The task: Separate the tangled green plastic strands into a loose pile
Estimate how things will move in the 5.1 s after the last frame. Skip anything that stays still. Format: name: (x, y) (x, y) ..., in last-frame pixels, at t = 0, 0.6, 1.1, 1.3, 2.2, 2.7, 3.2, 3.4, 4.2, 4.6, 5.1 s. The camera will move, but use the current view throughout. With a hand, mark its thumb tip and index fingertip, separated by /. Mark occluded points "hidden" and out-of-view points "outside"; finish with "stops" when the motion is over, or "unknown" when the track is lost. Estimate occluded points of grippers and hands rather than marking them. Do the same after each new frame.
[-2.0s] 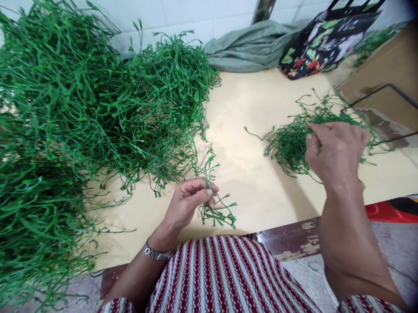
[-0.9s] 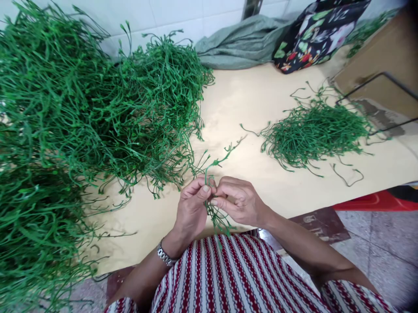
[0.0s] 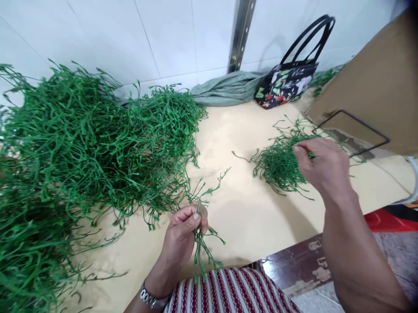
green plastic branched sprig: (199, 217) (194, 214) (201, 213) (201, 216) (203, 210) (202, 213) (206, 221) (206, 227) (197, 217) (204, 220) (207, 217)
left hand: (200, 212)/(202, 227) (195, 213)/(201, 222) (205, 218)/(203, 202) (207, 220)/(204, 216) (204, 219)/(201, 224) (206, 223)/(205, 222) (203, 231)/(196, 249) (198, 234)/(199, 236) (207, 230)/(198, 228) (205, 228)/(200, 231) (203, 228)/(205, 232)
right hand: (293, 150)/(289, 150) (253, 189)/(248, 189) (213, 219)/(203, 217) (209, 220)/(206, 219) (212, 217)/(205, 218) (212, 218)/(209, 220) (212, 229)/(213, 234) (213, 227)/(210, 232) (204, 228)/(202, 225) (208, 227)/(207, 229) (211, 225)/(213, 231)

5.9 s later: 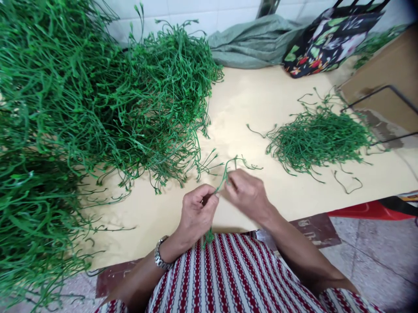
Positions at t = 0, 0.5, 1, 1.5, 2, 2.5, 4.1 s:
green plastic branched sprig: (218, 188) (212, 176) (211, 177) (224, 183) (227, 189) (224, 187) hidden
left hand: (216, 193)/(215, 202) (214, 183)/(214, 183) (217, 186)/(216, 181) (221, 193)/(221, 194) (226, 195)/(219, 197) (224, 195)/(216, 202) unknown
right hand: (231, 180)/(228, 186) (311, 125)/(306, 122) (293, 135)/(285, 133) (223, 190)/(224, 194) (224, 196)/(225, 202) (225, 193)/(226, 200) unknown

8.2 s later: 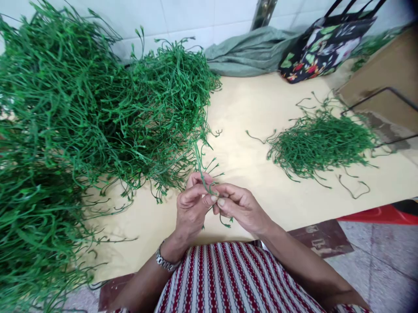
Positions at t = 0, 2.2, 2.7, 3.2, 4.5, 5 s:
green plastic branched sprig: hidden hidden hidden (184, 154) (224, 180) (225, 179)

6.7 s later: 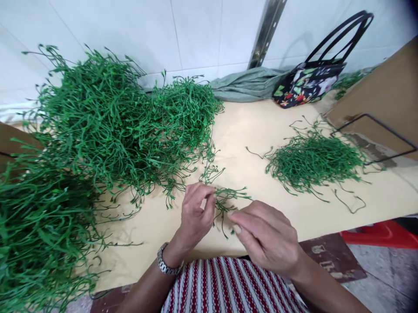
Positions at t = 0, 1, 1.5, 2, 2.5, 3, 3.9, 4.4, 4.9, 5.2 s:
green plastic branched sprig: (219, 195) (225, 206) (224, 205) (225, 205) (228, 208) (225, 204) (224, 203) (233, 183) (230, 188) (228, 188)
left hand: (213, 195)/(218, 197) (225, 210)/(230, 215) (226, 214)/(230, 218) (224, 219)/(224, 229) (228, 227)/(221, 238) (232, 209)/(232, 212) (220, 209)/(228, 212) (215, 190)/(224, 181) (216, 192)/(223, 189) (219, 194)/(216, 193)
right hand: (238, 227)/(226, 218) (233, 210)/(230, 213) (234, 212)/(231, 214) (233, 219)/(234, 222) (237, 225)/(242, 229) (228, 216)/(228, 205) (271, 184)/(262, 185) (286, 154)/(284, 146) (287, 150)/(282, 147) (223, 202)/(224, 199)

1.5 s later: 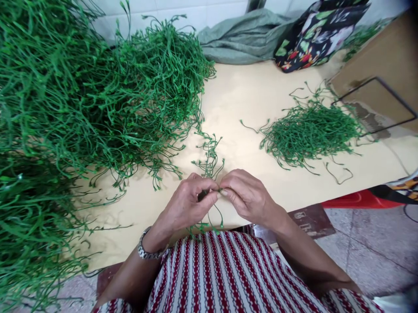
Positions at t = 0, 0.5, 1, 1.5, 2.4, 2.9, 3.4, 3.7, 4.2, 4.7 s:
green plastic branched sprig: (213, 184) (214, 185) (218, 187) (214, 183) (213, 182) (222, 160) (220, 166) (217, 166) (216, 168) (214, 188)
left hand: (215, 194)/(220, 198) (213, 199)/(213, 209) (218, 206)/(210, 218) (222, 188)/(222, 192) (208, 189)/(218, 192) (202, 169)/(212, 159) (204, 171)/(212, 168) (207, 173)/(203, 172) (202, 176)/(206, 177) (207, 183)/(210, 187)
right hand: (224, 191)/(221, 193) (222, 198)/(224, 201) (227, 203)/(232, 207) (217, 195)/(217, 185) (266, 159)/(255, 160) (281, 128)/(280, 118) (284, 120)/(279, 117) (212, 182)/(212, 179) (210, 197)/(205, 185) (215, 178)/(209, 181)

